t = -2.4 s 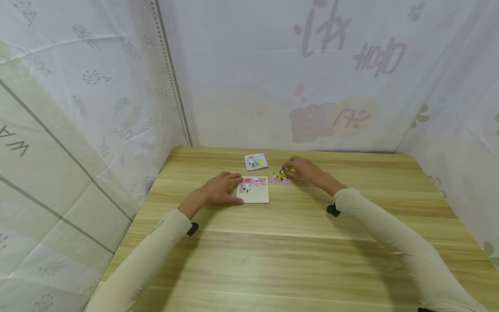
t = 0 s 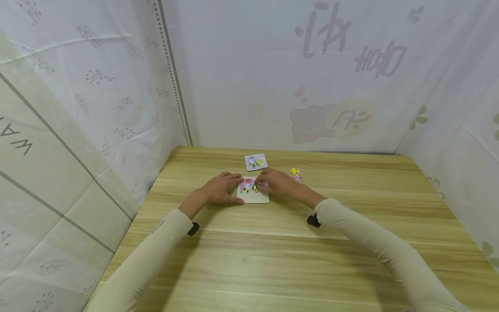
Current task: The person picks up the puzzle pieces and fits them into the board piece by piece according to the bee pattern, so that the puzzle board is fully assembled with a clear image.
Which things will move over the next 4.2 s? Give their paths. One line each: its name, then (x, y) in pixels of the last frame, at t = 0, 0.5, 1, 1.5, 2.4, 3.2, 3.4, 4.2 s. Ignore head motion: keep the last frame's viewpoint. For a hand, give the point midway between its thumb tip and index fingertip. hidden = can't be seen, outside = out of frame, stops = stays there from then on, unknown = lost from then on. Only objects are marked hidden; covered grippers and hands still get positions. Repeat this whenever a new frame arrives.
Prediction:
right hand: (252, 187) (248, 190) (248, 191) (248, 190) (259, 183) (281, 175) (285, 174) (292, 172)

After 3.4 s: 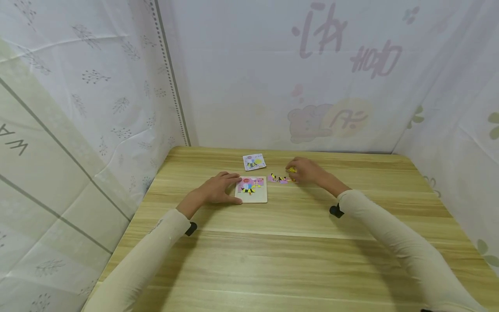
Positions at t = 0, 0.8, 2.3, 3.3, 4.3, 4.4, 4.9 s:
yellow bee face puzzle piece: (292, 170) (292, 170) (269, 180) (259, 187) stops
right hand: (283, 173) (290, 172) (269, 183) (257, 189) (255, 190) (256, 188) (264, 181)

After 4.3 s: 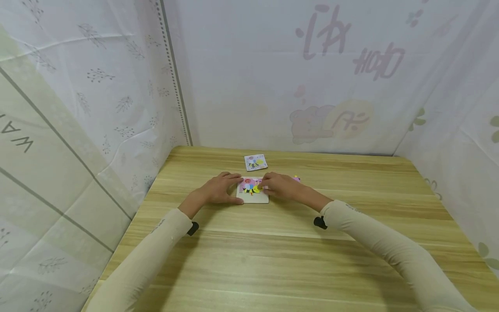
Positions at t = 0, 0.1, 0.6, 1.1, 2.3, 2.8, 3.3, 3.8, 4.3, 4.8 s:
pink bee tail corner puzzle piece: hidden hidden (273, 179) (273, 178) (259, 184) (250, 189) (245, 193) (242, 195) stops
right hand: (257, 191) (257, 189) (266, 181) (267, 181) (253, 187) (246, 192) (241, 196) (238, 199) stops

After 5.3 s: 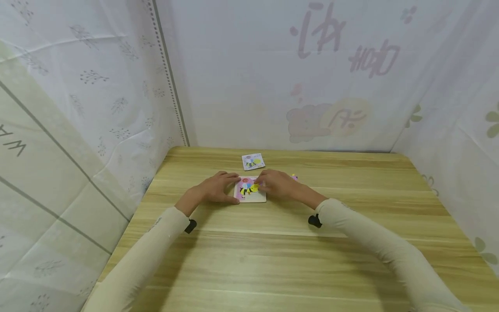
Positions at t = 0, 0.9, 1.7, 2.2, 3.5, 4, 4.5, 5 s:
pink striped belly puzzle piece: (281, 178) (281, 178) (274, 181) (264, 184) (250, 192) (249, 195) stops
right hand: (252, 188) (274, 181) (269, 183) (259, 186) (245, 196) stops

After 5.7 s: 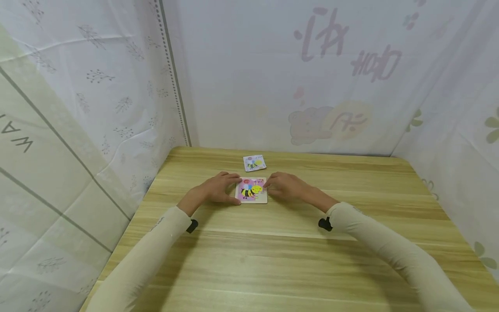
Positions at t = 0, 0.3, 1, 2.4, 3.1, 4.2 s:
pink flower corner puzzle piece: hidden hidden (295, 179) (286, 185) (275, 188) (260, 197)
right hand: (262, 191) (272, 186) (287, 183) (278, 188) (268, 191) (254, 199)

